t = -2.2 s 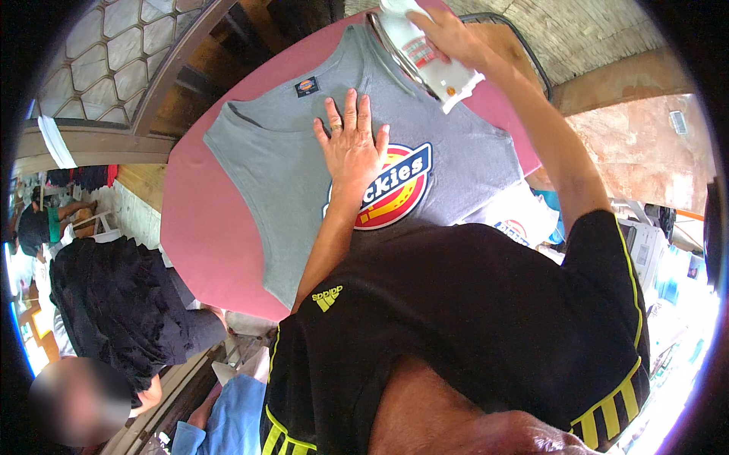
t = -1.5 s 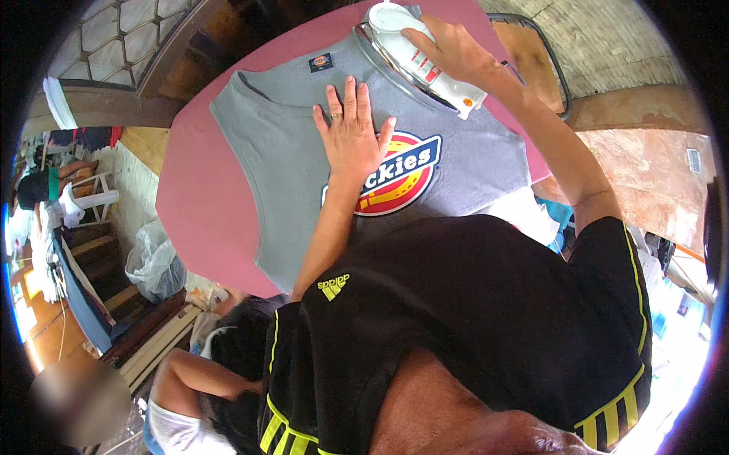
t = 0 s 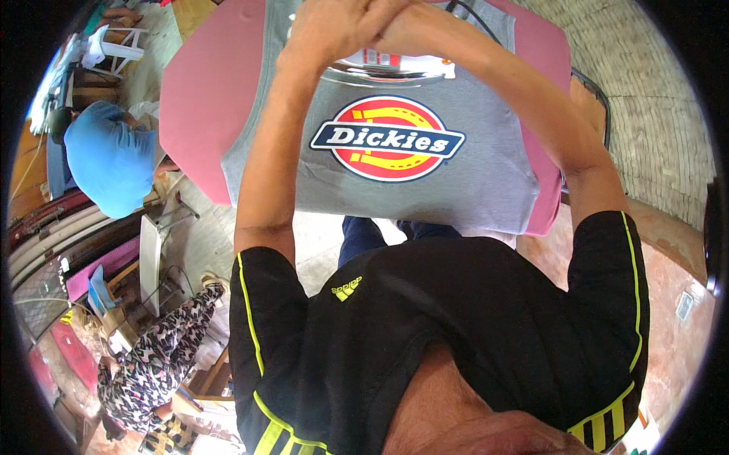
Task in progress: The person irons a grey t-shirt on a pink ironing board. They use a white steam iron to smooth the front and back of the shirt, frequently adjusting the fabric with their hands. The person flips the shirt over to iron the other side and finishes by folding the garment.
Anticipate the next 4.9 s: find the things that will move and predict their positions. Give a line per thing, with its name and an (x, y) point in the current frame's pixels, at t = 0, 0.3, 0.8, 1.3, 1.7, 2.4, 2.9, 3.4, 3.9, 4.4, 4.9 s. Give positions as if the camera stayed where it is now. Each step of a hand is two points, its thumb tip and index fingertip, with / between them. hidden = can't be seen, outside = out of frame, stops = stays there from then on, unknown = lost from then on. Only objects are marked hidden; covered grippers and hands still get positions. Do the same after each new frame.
white steam iron: (385, 61) (371, 60) (344, 64) (309, 19) (303, 14) (296, 19) (292, 59) outside (418, 12) (410, 15) (303, 23)
left hand: outside/(377, 5) outside/(346, 15) outside/(357, 10) outside outside outside (263, 4)/(259, 7) (413, 93)/(388, 56) (446, 130)/(434, 89) (332, 51)/(322, 26) (290, 6)/outside
right hand: (356, 37)/(342, 24) (347, 46)/(348, 43) (343, 39)/(345, 28) outside outside outside (266, 49)/(267, 49) outside outside outside outside

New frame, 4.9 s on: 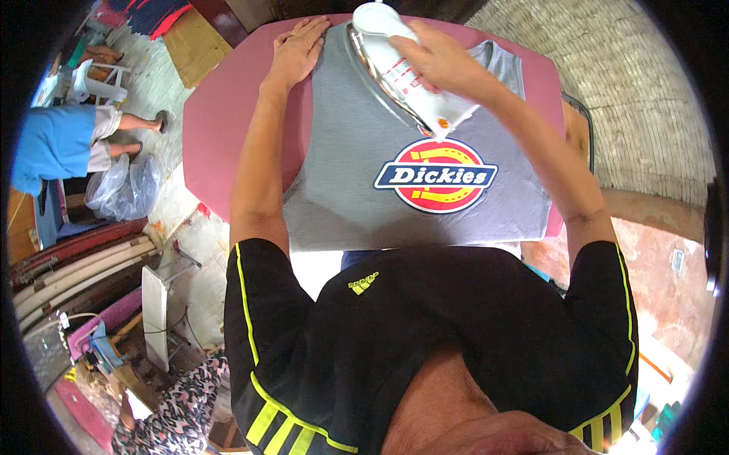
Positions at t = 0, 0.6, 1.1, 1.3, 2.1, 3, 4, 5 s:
white steam iron: (408, 74) (366, 71) (485, 93) (512, 122) (454, 104) (582, 151) (596, 177) (596, 177)
grey Dickies tank top: (424, 163) (424, 163) (424, 163) (424, 163) (424, 163) (421, 162) (458, 217) (529, 326)
left hand: (323, 43)/(328, 25) (312, 37)/(314, 32) (371, 70)/(367, 51) (414, 116)/(408, 82) (352, 62)/(354, 35) (287, 216)/(259, 206) (276, 256)/(271, 241) (520, 244)/(521, 239)
right hand: (389, 41)/(400, 43) (351, 23)/(367, 27) (477, 80)/(482, 67) (518, 119)/(518, 103) (452, 99)/(455, 86) (596, 133)/(591, 135) (555, 240)/(549, 242) (549, 363)/(551, 359)

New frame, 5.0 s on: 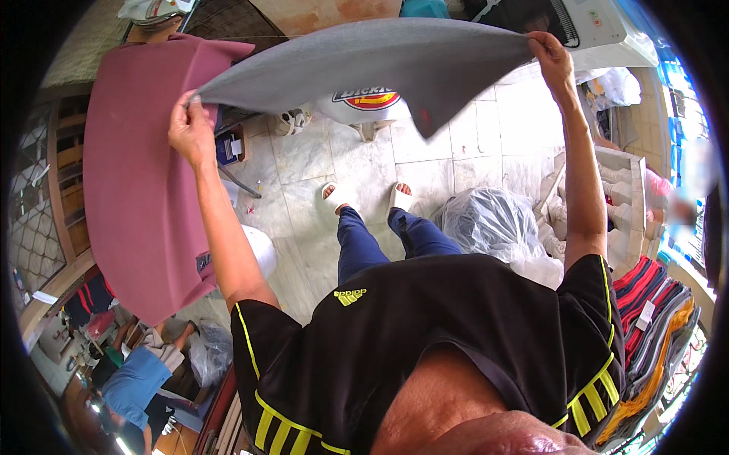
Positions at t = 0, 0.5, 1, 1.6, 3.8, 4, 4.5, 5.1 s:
grey Dickies tank top: (376, 63) (373, 91) (372, 87) (363, 73) stops
grey Dickies tank top: hidden hidden hidden hidden (202, 279) (173, 301) (124, 345) (85, 256)
left hand: (199, 100)/(200, 95) (284, 134)/(282, 132) (296, 137)/(288, 139) (283, 221)/(278, 222) (209, 309)/(212, 309) (159, 328)/(160, 330) (57, 329)/(49, 332) unknown
right hand: (530, 43)/(525, 37) (465, 121)/(464, 118) (463, 119)/(463, 117) (376, 170)/(373, 160) (148, 240)/(143, 242) (155, 245)/(148, 248) (124, 259)/(116, 257) (48, 236)/(57, 234)

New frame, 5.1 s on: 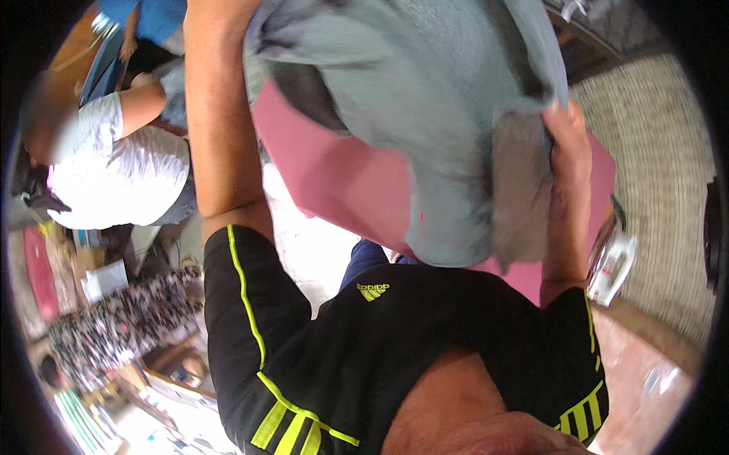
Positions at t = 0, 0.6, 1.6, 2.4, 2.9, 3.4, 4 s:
grey Dickies tank top: (427, 108) (406, 119) (391, 130) (391, 130) (391, 130) (391, 130) (385, 130)
right hand: (539, 97)/(509, 83) (460, 198)/(477, 183) (457, 250)/(454, 246) (456, 257)/(452, 254) (449, 278)/(445, 277) (448, 246)/(459, 233) (441, 218)/(442, 207)

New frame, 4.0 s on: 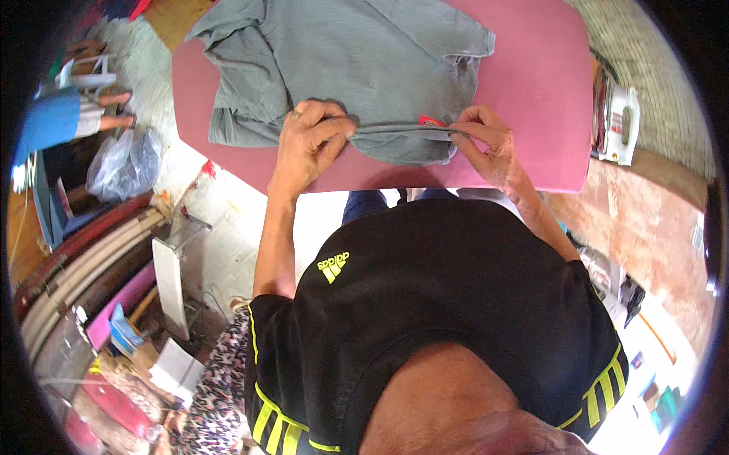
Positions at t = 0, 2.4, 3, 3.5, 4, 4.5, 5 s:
grey Dickies tank top: (342, 74) (225, 269) (225, 354) (363, 260) (306, 289) (142, 274) (230, 156)
left hand: (348, 134)/(348, 126) (284, 432)/(271, 440) outside (408, 349)/(402, 343) (340, 425)/(342, 428) (193, 444)/(182, 451) (283, 443)/outside

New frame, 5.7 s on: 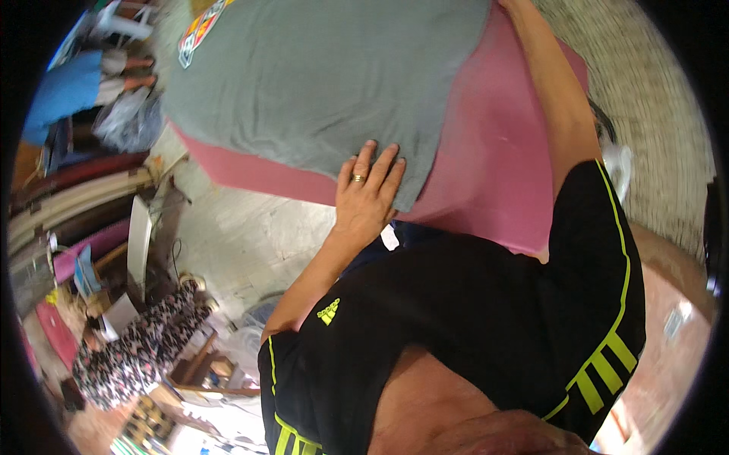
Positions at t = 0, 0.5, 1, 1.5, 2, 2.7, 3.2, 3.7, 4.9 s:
grey Dickies tank top: (330, 91) (436, 134) (431, 139) (398, 144) (409, 144) (391, 104) (380, 86) (373, 86) (445, 126)
left hand: (390, 209)/(402, 170) (494, 282)/(535, 262) (542, 306)/(572, 285) (286, 203)/(266, 202) (301, 174)/(280, 183) (307, 197)/(284, 207) (184, 118)/(166, 122) (164, 123)/(161, 119) (386, 182)/(391, 131)

